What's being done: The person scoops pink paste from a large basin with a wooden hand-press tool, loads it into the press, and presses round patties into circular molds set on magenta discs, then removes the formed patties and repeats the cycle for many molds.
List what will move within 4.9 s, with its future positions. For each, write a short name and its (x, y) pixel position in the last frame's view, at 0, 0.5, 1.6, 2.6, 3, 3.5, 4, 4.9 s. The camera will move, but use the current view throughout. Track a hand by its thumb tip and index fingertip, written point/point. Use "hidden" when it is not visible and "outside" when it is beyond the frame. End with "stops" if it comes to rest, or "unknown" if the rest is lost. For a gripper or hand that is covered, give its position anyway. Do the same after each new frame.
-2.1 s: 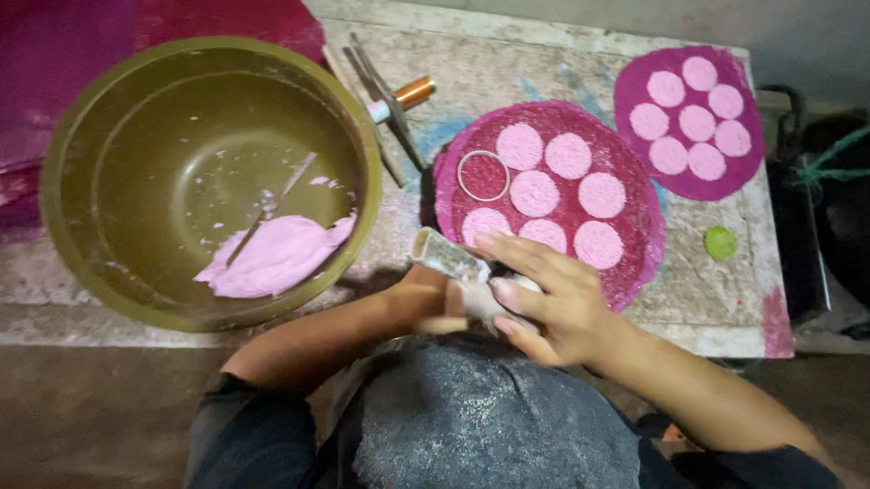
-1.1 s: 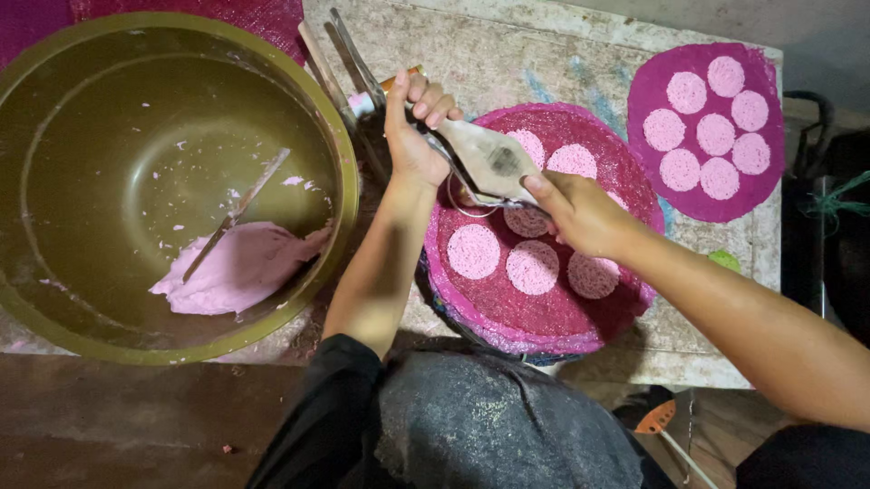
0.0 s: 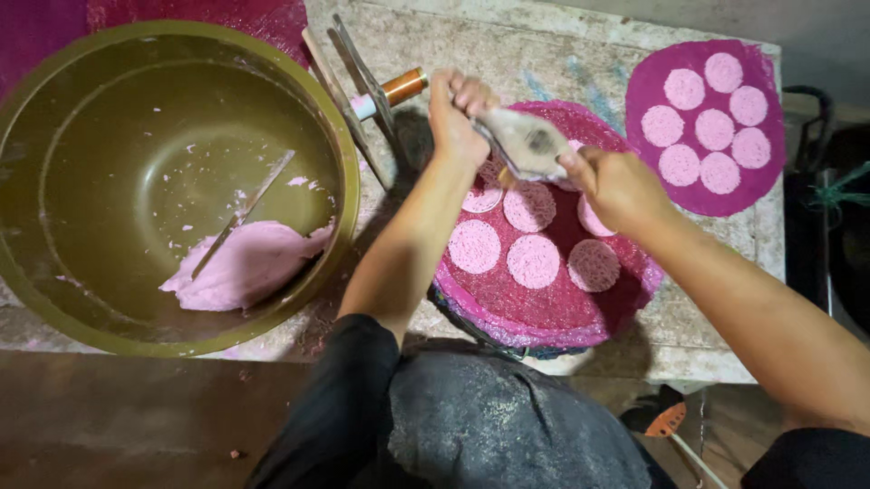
wooden press half with brass barrel: (503, 166) (406, 281) (92, 307) (132, 272) (135, 266) (127, 265) (123, 239) (299, 259)
wooden press half with white plunger: (530, 143) (472, 320) (37, 199) (99, 167) (94, 175) (98, 170) (93, 157) (330, 198)
thin wooden spatula: (243, 215) (243, 215) (230, 233) (299, 245) (348, 258) (282, 248) (216, 231) (241, 258)
lump of pink paste: (245, 265) (245, 265) (245, 265) (206, 293) (262, 268) (238, 273) stops
left hand: (446, 37)/(457, 65) (462, 335)/(473, 314) (130, 275)/(95, 261) (139, 243)/(60, 208) (147, 242)/(73, 211) (148, 244)/(57, 203) (155, 236)/(137, 212) (338, 296)/(342, 256)
right hand: (565, 158)/(580, 180) (541, 364)/(564, 264) (233, 200)/(216, 184) (355, 227)/(334, 220) (368, 261)/(362, 254) (338, 253)/(304, 231) (311, 247)/(260, 224) (368, 189)/(284, 142)

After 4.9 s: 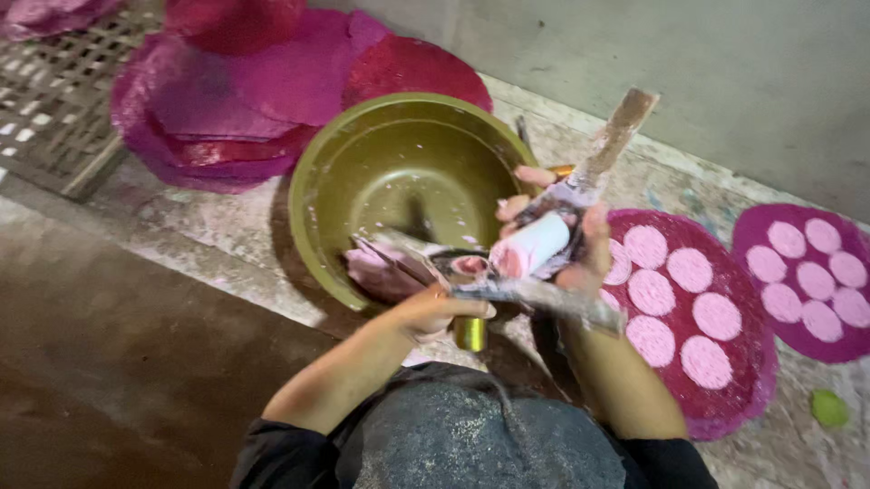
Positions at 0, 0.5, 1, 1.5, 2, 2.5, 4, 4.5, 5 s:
wooden press half with brass barrel: (466, 272) (544, 317) (660, 282) (626, 249) (630, 247) (694, 246) (526, 241) (402, 238) (394, 258)
wooden press half with white plunger: (560, 217) (573, 353) (700, 265) (652, 236) (657, 234) (728, 254) (557, 224) (414, 212) (406, 239)
thin ring mold: (610, 262) (610, 262) (610, 262) (610, 262) (610, 262) (608, 260) (489, 353) stops
left hand: (490, 310)/(499, 280) (562, 389)/(590, 352) (658, 178)/(686, 173) (627, 146)/(626, 167) (623, 171)/(622, 173) (579, 253)/(592, 227) (480, 224)/(484, 199) (319, 151)/(337, 177) (287, 195)/(293, 186)
right hand: (611, 213)/(530, 175) (576, 370)/(592, 328) (727, 297)/(681, 330) (673, 264)/(662, 302) (686, 262)/(664, 287) (748, 289)/(694, 294) (603, 252)/(575, 292) (444, 222)/(462, 241) (442, 239)/(456, 260)

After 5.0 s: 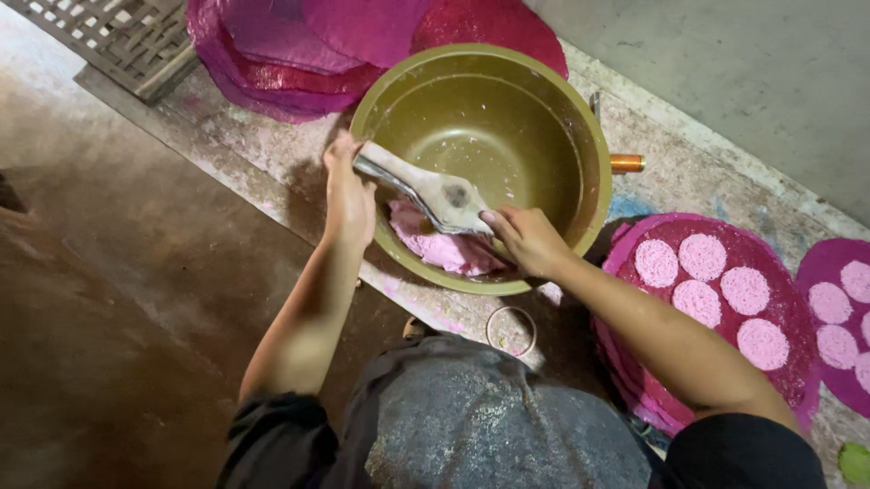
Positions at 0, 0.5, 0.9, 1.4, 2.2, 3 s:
wooden press half with brass barrel: (438, 215) (462, 299) (428, 241) (451, 216) (368, 163) (223, 127)
wooden press half with white plunger: (453, 198) (498, 337) (519, 344) (536, 159) (401, 82) (642, 219)
left hand: (346, 130)/(351, 123) (469, 314)/(502, 263) (423, 261)/(446, 252) (453, 250)/(465, 244) (405, 175)/(397, 156) (264, 159)/(248, 134)
right hand: (490, 205)/(498, 230) (540, 335)/(550, 263) (567, 351)/(565, 333) (604, 195)/(609, 150) (459, 229)/(432, 215) (697, 240)/(624, 207)

